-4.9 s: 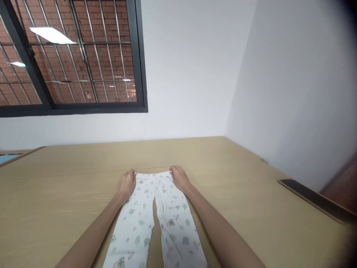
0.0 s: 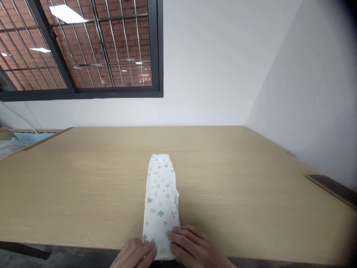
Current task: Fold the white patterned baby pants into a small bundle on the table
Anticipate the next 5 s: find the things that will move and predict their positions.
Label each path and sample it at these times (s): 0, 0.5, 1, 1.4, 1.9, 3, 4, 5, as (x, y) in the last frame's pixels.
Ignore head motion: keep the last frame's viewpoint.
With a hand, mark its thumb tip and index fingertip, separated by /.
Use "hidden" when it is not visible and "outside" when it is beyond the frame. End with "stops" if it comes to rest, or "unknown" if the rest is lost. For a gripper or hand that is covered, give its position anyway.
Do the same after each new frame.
white patterned baby pants: (161, 203) (170, 199) (164, 185) (165, 182) (165, 182) (167, 176) (165, 169) (164, 169)
right hand: (178, 252)/(165, 250) (185, 199)/(175, 196) (169, 162)/(167, 160) (147, 208)/(137, 197) (153, 179)/(149, 168) (179, 206)/(170, 185) (167, 165)/(163, 157) (167, 177)/(165, 164)

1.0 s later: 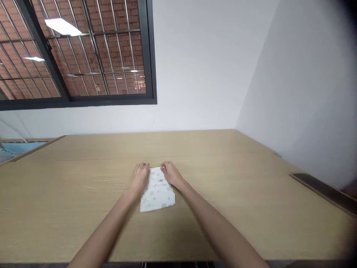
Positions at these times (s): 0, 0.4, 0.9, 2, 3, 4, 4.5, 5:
white patterned baby pants: (157, 191) (156, 187) (156, 187) (159, 181) (157, 174) (157, 174) (159, 171) (165, 180)
right hand: (162, 167)/(160, 165) (139, 215)/(130, 204) (147, 185)/(143, 174) (171, 211)/(163, 190) (160, 170)/(157, 162) (160, 183)/(159, 169) (165, 169)/(164, 164) (171, 165)/(176, 162)

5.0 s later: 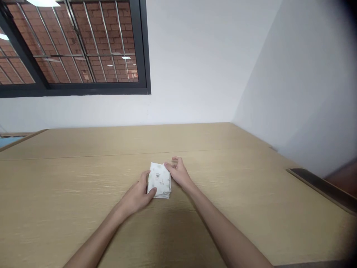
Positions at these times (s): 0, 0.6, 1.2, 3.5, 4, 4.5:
right hand: (166, 162)/(172, 158) (150, 190)/(144, 191) (161, 171)/(159, 161) unknown

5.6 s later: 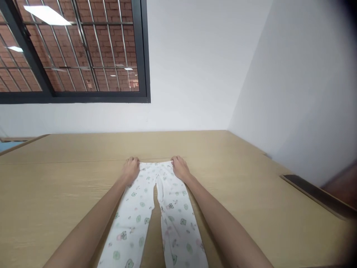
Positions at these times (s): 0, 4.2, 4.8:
white patterned baby pants: (156, 208) (147, 215) (147, 223)
right hand: (174, 162)/(171, 162) outside (169, 245)/(161, 246)

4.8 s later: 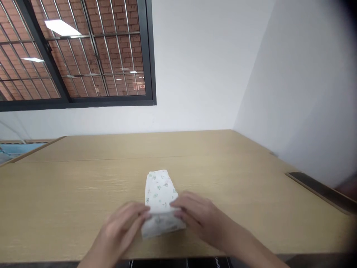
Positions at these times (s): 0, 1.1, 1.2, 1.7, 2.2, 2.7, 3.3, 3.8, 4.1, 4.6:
white patterned baby pants: (162, 205) (160, 191) (160, 191) (160, 191) (164, 192) (163, 181) (162, 177) stops
left hand: (146, 218)/(151, 214) (165, 241)/(162, 226) (166, 239)/(161, 224) (164, 235)/(161, 213) (149, 213)/(154, 211) (149, 178)/(149, 183) (153, 174)/(152, 171) (164, 191)/(158, 174) (165, 190)/(154, 173) (152, 179)/(155, 173)
right hand: (180, 222)/(173, 223) (143, 235)/(129, 220) (145, 226)/(133, 213) (154, 184)/(149, 173) (161, 179)/(159, 179) (167, 185)/(164, 182) (166, 169)/(165, 163) (158, 182)/(156, 171) (160, 183)/(161, 169) (167, 179)/(162, 168)

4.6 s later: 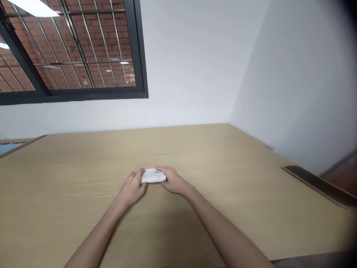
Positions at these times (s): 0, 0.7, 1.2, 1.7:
white patterned baby pants: (153, 176) (157, 182) stops
left hand: (144, 181)/(147, 173) (155, 188)/(153, 180) (167, 210)/(169, 198) (160, 194)/(163, 188)
right hand: (160, 180)/(155, 168) (164, 162)/(164, 154) (151, 183)/(145, 178) (159, 172)/(157, 161)

